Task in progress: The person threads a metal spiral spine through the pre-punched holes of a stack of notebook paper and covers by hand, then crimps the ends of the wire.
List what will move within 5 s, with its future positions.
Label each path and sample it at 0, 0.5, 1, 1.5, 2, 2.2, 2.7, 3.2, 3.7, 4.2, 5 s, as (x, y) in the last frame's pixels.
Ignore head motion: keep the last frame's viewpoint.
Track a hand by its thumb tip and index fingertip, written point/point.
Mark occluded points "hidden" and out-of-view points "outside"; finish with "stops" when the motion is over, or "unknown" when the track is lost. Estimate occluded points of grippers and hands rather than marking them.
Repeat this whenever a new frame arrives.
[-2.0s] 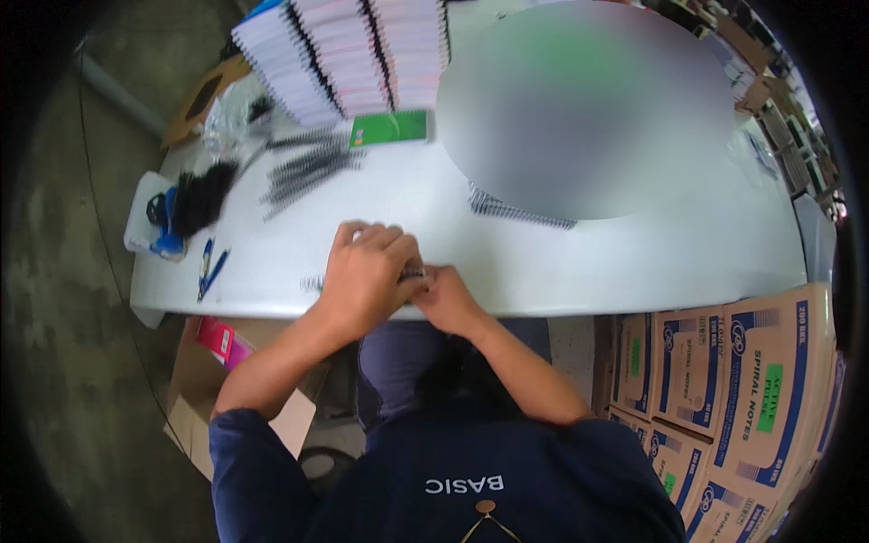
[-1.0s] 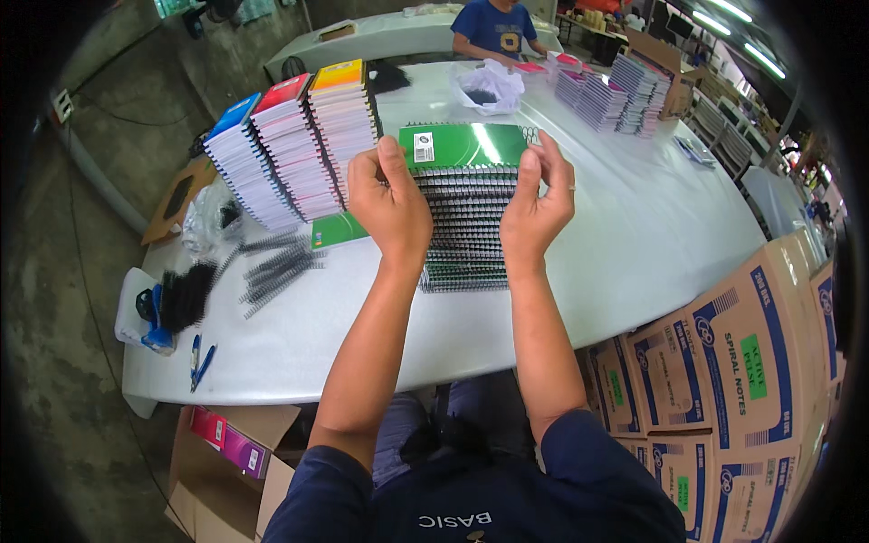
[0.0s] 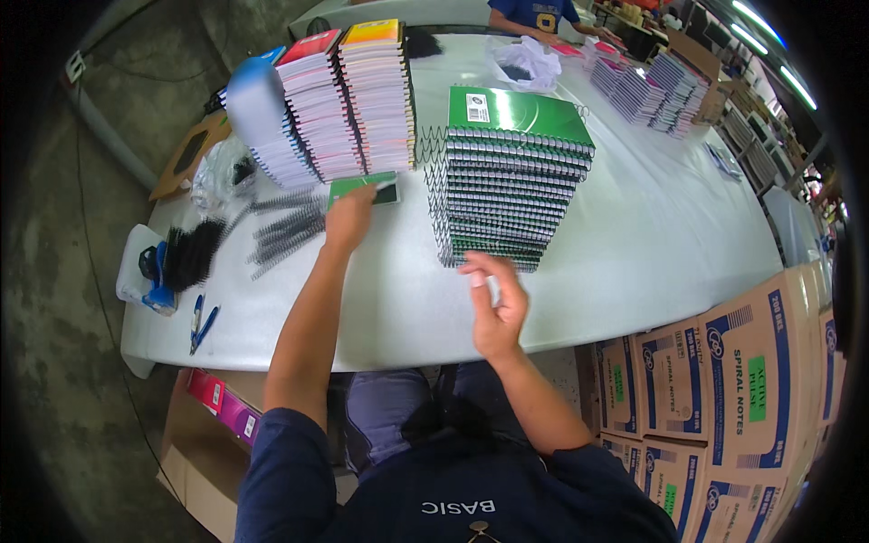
green spiral notebook: (364, 189) (397, 291) (403, 294) (406, 282) (403, 288) (411, 289) (393, 320) (382, 357) (383, 358) (385, 329) (385, 317)
black wire spiral coil: hidden (290, 250) (293, 260) (330, 283) (314, 278) (321, 269) (326, 303) (347, 338) (350, 341) (368, 314) (374, 309)
left hand: (367, 200)/(367, 184) (357, 307)/(341, 273) (305, 258)/(298, 251) (343, 275)/(346, 298) (356, 280)/(350, 268) (362, 286)/(364, 261) (393, 386)/(362, 320) (374, 340)/(314, 296) (408, 395)/(374, 339) (428, 405)/(416, 338) (418, 326)/(424, 305)
right hand: (475, 275)/(468, 257) (415, 286)/(404, 269) (420, 299)/(406, 281) (423, 290)/(411, 273) (418, 295)/(408, 276) (422, 297)/(412, 282) (409, 326)/(395, 304) (407, 368)/(376, 343) (399, 360)/(381, 340) (398, 348)/(386, 321) (402, 327)/(399, 315)

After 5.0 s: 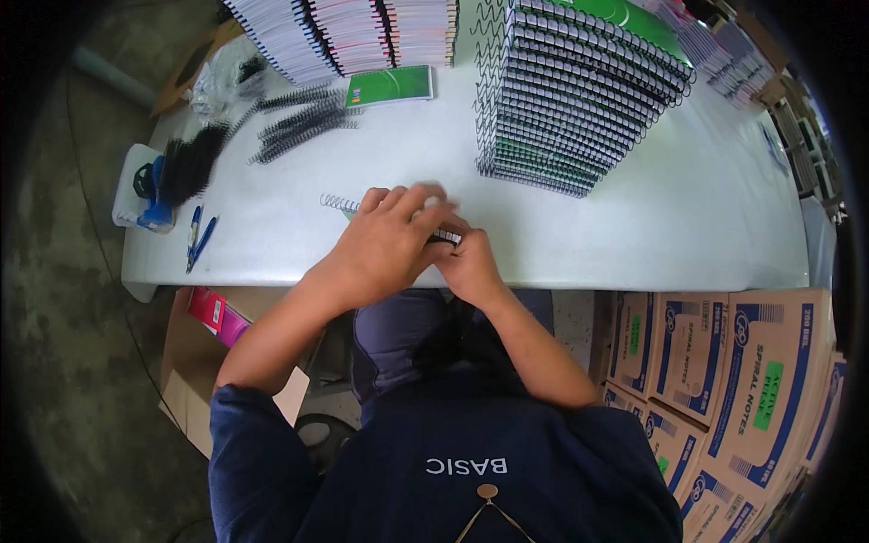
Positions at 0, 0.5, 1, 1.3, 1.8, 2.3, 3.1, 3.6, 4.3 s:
green spiral notebook: (403, 228) (395, 231) (397, 244) (470, 201) (627, 2) (603, 4) stops
green spiral notebook: (388, 86) (388, 86) (388, 86) (388, 86) (388, 86) (388, 86) (371, 92) (404, 194) (398, 187)
black wire spiral coil: (390, 217) (388, 222) (391, 236) (489, 159) outside outside outside hidden hidden
black wire spiral coil: hidden hidden hidden hidden hidden hidden hidden (303, 147) (302, 188)
left hand: (443, 241)/(453, 217) (441, 248)/(443, 229) (441, 255)/(440, 233) (470, 164)/(372, 63) (633, 47)/(637, 25) outside (364, 135)/(368, 119) (353, 214)/(368, 179) (312, 171)/(322, 191)
right hand: (422, 241)/(419, 225) (423, 245)/(420, 233) (414, 254)/(417, 241) (483, 219)/(474, 193) (679, 48)/(687, 30) (680, 47)/(680, 65) (462, 125)/(412, 136) (414, 200)/(403, 186) (413, 191)/(397, 172)

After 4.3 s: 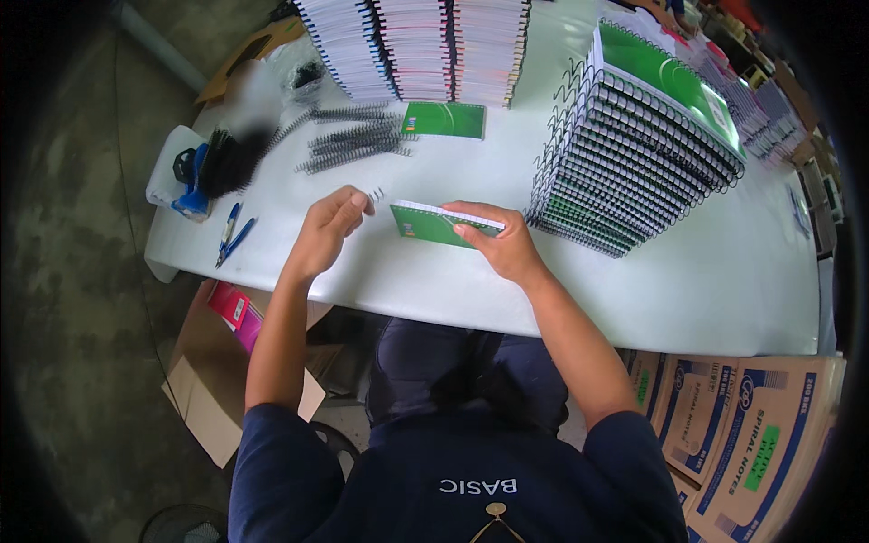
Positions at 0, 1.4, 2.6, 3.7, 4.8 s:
green spiral notebook: (445, 225) (416, 267) (403, 280) (408, 249) (747, 116)
black wire spiral coil: (350, 210) (320, 251) (369, 263) (392, 237) (640, 132)
left hand: (362, 195)/(368, 216) (415, 288)/(360, 218) (431, 327)/(380, 252) (441, 253)/(448, 231) (629, 87)/(659, 32)
right hand: (458, 230)/(445, 210) (428, 271)/(414, 251) (423, 289)/(401, 258) (432, 255)/(431, 250) (776, 189)/(795, 151)

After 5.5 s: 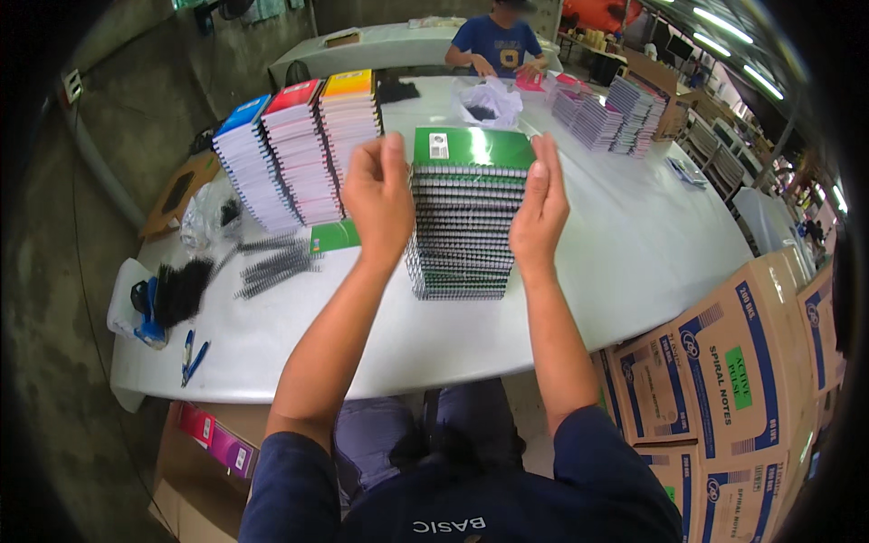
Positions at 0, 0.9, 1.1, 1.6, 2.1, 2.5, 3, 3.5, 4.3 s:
green spiral notebook: (337, 236) (362, 261) (384, 338) (384, 325) (381, 326) (383, 321) (381, 324) (379, 331) (363, 394)
black wire spiral coil: hidden hidden hidden (272, 285) (269, 280) (295, 297) (307, 310) (312, 314) (286, 367)
left hand: (388, 139)/(398, 157) (368, 276)/(352, 244) (381, 363)/(381, 317) (357, 339)/(351, 317) (280, 281)/(272, 273) (305, 293)/(311, 295) (326, 308)/(325, 312) (336, 325)/(337, 301) (331, 378)/(265, 329)
right hand: (541, 166)/(547, 138) (396, 399)/(378, 405) (402, 390)/(382, 401) (390, 332)/(382, 319) (391, 327)/(376, 311) (395, 324)/(381, 309) (392, 327)/(379, 316) (388, 331)/(377, 318) (374, 390)/(354, 376)

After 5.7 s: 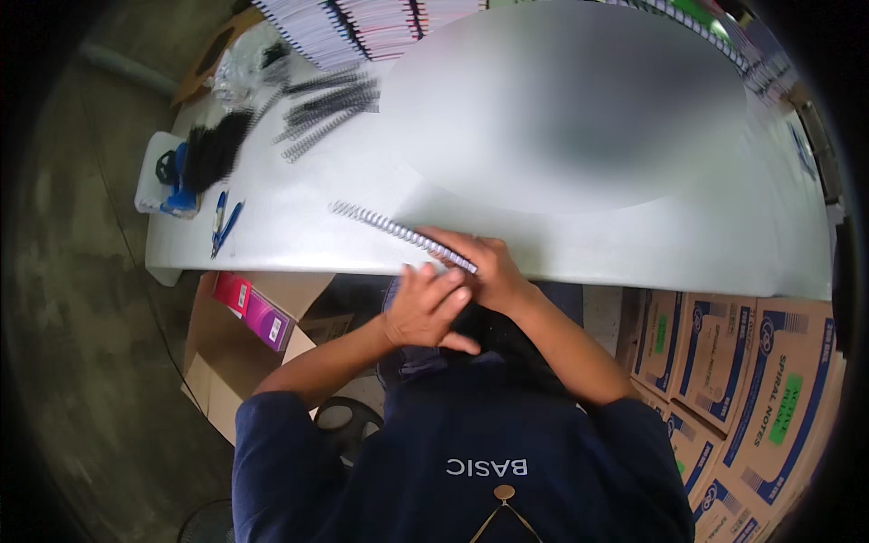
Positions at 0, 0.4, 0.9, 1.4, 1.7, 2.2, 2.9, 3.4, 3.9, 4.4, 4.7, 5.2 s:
green spiral notebook: (428, 255) (415, 231) (413, 224) (486, 136) outside (631, 4) (629, 3) outside outside (632, 1) stops
black wire spiral coil: (402, 233) (404, 218) (399, 217) (485, 74) hidden outside outside outside outside outside stops
left hand: (468, 348)/(458, 278) (451, 250)/(472, 229) (451, 236)/(459, 220) (480, 86)/(246, 11) unknown
right hand: (435, 264)/(421, 224) (441, 251)/(439, 237) (441, 237)/(442, 228) (602, 163)/(666, 90) unknown

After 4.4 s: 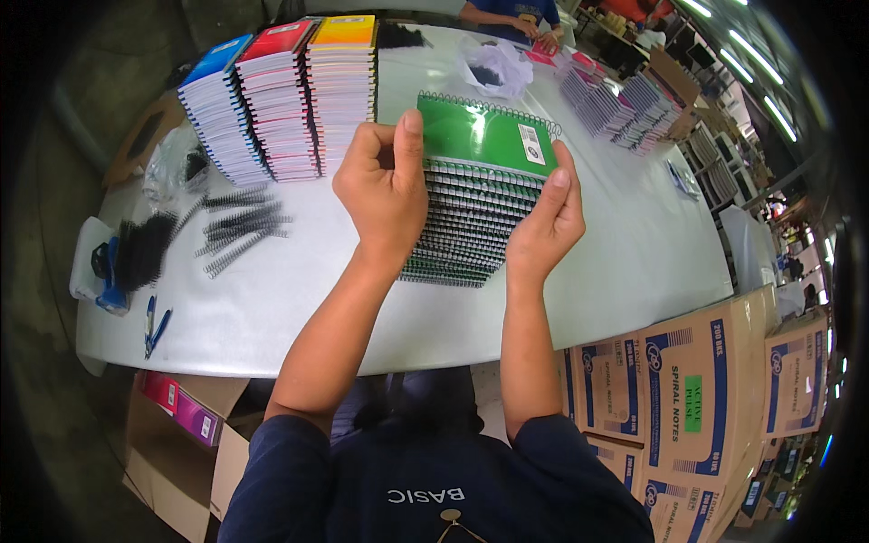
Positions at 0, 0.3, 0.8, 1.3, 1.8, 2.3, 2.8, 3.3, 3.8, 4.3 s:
green spiral notebook: (486, 136) (482, 132) (482, 132) (478, 138) (472, 141) (456, 127) (513, 142) (519, 203) (540, 203) (540, 203)
black wire spiral coil: (492, 107) (490, 106) (490, 106) (487, 108) (480, 107) (465, 92) (497, 129) (527, 169) (548, 169) (548, 169)
tall stack of green spiral notebooks: (468, 214) (468, 214) (468, 214) (465, 207) (464, 206) (451, 202) (484, 213) (469, 275) (484, 272) (484, 272)
clear plastic bag of coils: (176, 166) (176, 166) (176, 166) (176, 166) (176, 166) (176, 166) (176, 166) (176, 166) (174, 168) (191, 192)
left hand: (415, 118)/(408, 149) (353, 132)/(384, 132) (371, 227)/(397, 226) (369, 242)/(389, 235) (381, 243)/(392, 229) (371, 210)/(402, 203) (404, 224)/(414, 222) (376, 260)/(406, 262) (219, 185)/(205, 168) (200, 248)/(202, 245)
right hand: (560, 170)/(559, 145) (575, 196)/(577, 166) (516, 263)/(495, 239) (478, 270)/(494, 243) (466, 266)/(496, 244) (524, 271)/(495, 243) (510, 282)/(507, 268) (492, 344)/(475, 333) (467, 362)/(503, 332) (460, 372)/(503, 341)

